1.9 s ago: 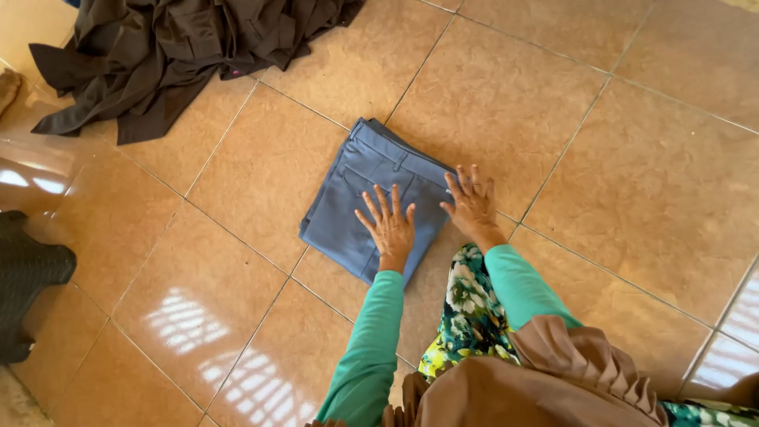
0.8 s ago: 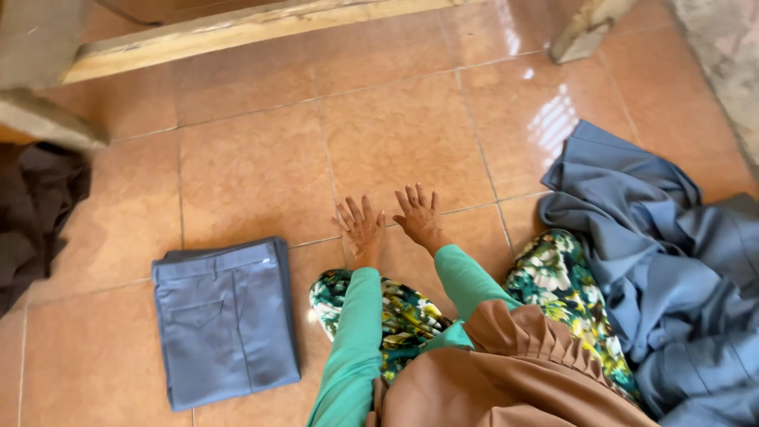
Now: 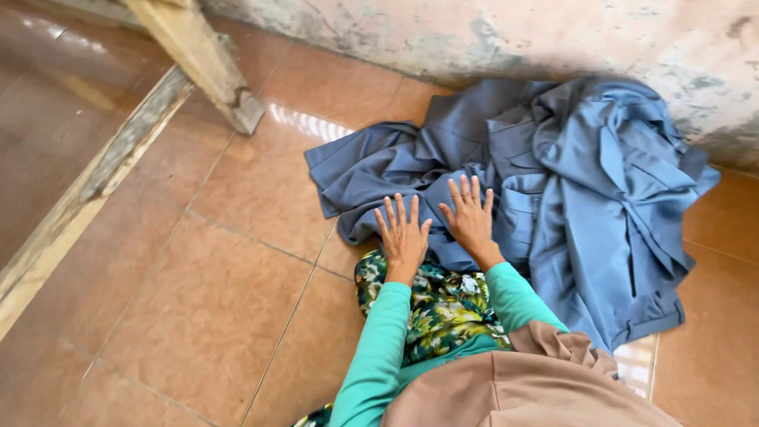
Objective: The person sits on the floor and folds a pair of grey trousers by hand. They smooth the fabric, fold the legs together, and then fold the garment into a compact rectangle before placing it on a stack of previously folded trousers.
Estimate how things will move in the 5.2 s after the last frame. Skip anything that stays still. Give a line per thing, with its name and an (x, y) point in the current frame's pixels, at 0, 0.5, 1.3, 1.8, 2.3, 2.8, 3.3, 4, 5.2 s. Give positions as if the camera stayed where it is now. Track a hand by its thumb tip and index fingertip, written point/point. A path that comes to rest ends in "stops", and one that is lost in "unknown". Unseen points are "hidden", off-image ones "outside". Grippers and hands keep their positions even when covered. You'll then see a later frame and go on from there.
grey-blue trousers with flap pocket: (611, 148) (605, 145) (515, 173) (528, 176) (488, 192) (472, 190) (443, 198) (425, 213) (388, 236)
left hand: (432, 222)/(415, 198) (511, 191)/(503, 185) (343, 157)/(345, 150) (404, 222)/(413, 220) (320, 265)/(320, 267) (321, 245)/(316, 233) (271, 258)/(270, 256) (309, 283)/(306, 295) (256, 320)/(264, 325)
right hand: (440, 205)/(451, 180) (580, 175)/(589, 148) (461, 177)/(445, 165) (510, 155)/(498, 147) (434, 150)/(428, 141) (396, 187)/(378, 157) (325, 167)/(301, 150) (345, 209)/(351, 211) (322, 315)/(297, 305)

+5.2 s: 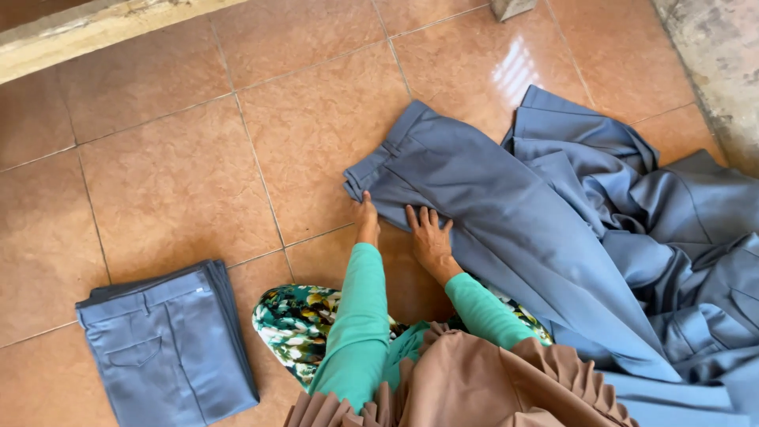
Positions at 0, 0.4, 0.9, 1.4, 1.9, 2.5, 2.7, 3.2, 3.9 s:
grey-blue trousers with flap pocket: (522, 225) (454, 219) (415, 211) (413, 214) (417, 213) (417, 215) (416, 216) (422, 212) (416, 218)
left hand: (364, 184)/(361, 191) (285, 215)/(281, 220) (251, 247)/(248, 263) (302, 254)/(314, 261) (310, 266)/(311, 275) (344, 250)/(346, 259) (332, 260)/(325, 266) (339, 256)/(341, 260) (336, 256)/(333, 261)
right hand: (419, 234)/(410, 208) (388, 246)/(369, 229) (375, 249)/(358, 233) (371, 247)/(370, 236) (358, 244)/(361, 242) (361, 228)/(356, 234) (353, 230)/(345, 228) (346, 192)/(340, 201) (355, 269)/(356, 265)

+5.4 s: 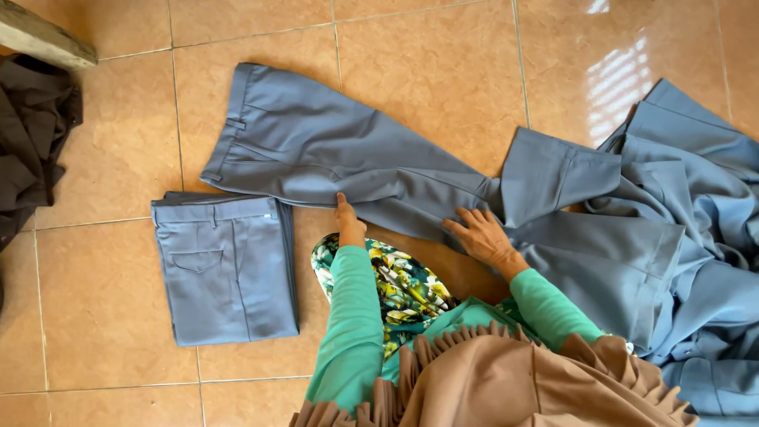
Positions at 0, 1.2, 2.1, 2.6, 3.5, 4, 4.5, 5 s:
grey-blue trousers with flap pocket: (427, 184) (416, 178) (407, 167) (380, 91) (375, 157) (383, 155) (396, 148) (405, 151)
left hand: (338, 191)/(341, 210) (316, 190)/(331, 187) (339, 149)/(337, 167) (249, 71)/(256, 96) (376, 173)/(369, 154) (410, 165)/(405, 150) (396, 119)/(399, 108) (399, 106)/(393, 106)
right hand: (453, 231)/(443, 221) (456, 234)/(462, 227) (462, 219)/(467, 223) (567, 79)/(562, 62) (515, 188)/(535, 170) (542, 177)/(554, 174) (535, 164)/(544, 154) (551, 158)/(558, 159)

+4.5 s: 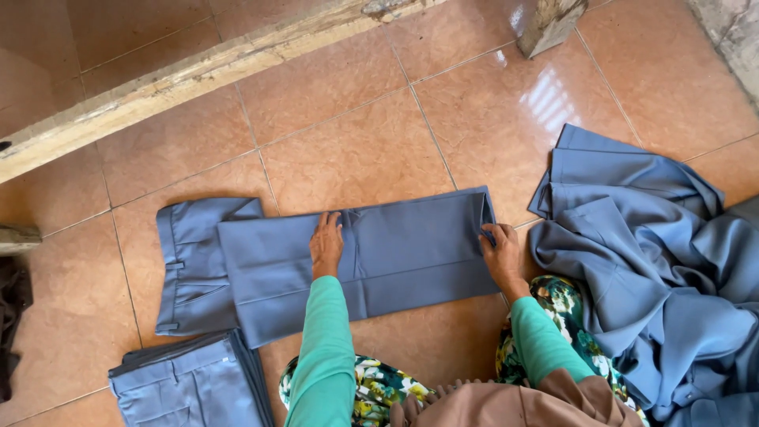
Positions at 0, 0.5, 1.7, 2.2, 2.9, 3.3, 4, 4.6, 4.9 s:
grey-blue trousers with flap pocket: (344, 255) (353, 257) (375, 261) (385, 257) (358, 245) (362, 257) (410, 275) (426, 267) (434, 266)
left hand: (338, 225)/(339, 214) (334, 219)/(330, 219) (409, 286)/(400, 271) (463, 266)/(464, 262) (350, 285)/(341, 283) (375, 309)/(365, 291) (475, 333)/(469, 337) (376, 315)/(347, 307) (400, 322)/(378, 311)
right hand: (480, 236)/(484, 225) (494, 224)/(502, 222) (535, 237)/(536, 213) (501, 230)/(510, 197) (475, 272)/(488, 251) (482, 267)/(489, 252) (385, 321)/(395, 279) (440, 307)/(438, 286) (462, 358)/(453, 312)

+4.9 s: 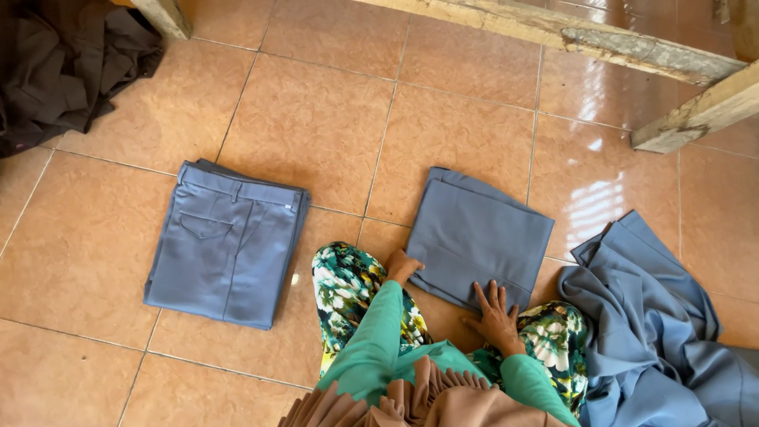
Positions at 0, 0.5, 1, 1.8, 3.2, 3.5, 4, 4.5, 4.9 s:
grey-blue trousers with flap pocket: (480, 241) (431, 244) (463, 210) (464, 235) (227, 253) (225, 249) stops
left hand: (423, 269)/(407, 254) (398, 259)/(385, 276) (495, 214)/(494, 207) (445, 275)/(422, 273) (243, 313)/(220, 316) (238, 314)/(214, 313) (193, 330)/(183, 339) (261, 243)/(228, 231) (313, 220)/(283, 203)
right hand: (461, 320)/(474, 283) (459, 309)/(450, 275) (464, 270)/(463, 269) (480, 263)/(481, 269) (298, 215)/(307, 201) (298, 218)/(313, 201) (325, 213)/(325, 195) (280, 236)/(276, 208) (328, 216)/(330, 189)

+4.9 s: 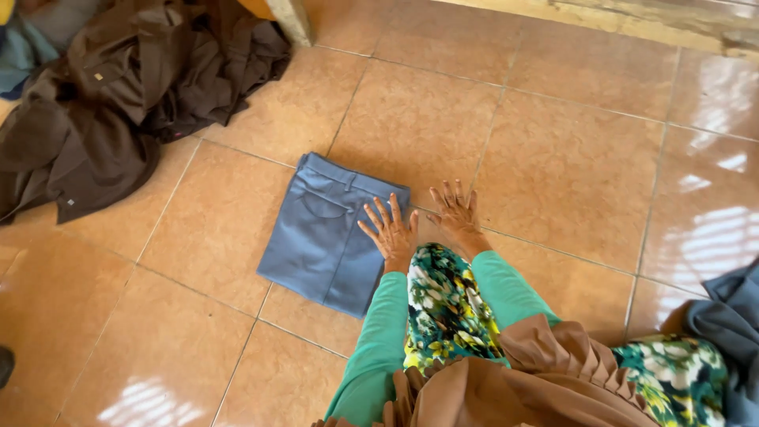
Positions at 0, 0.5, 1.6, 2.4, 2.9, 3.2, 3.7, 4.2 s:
left hand: (416, 213)/(391, 194) (486, 209)/(466, 185) outside outside outside outside (662, 317)/(652, 279) (699, 326)/(685, 323)
right hand: (427, 211)/(431, 186) (498, 214)/(513, 190) outside outside outside outside outside outside

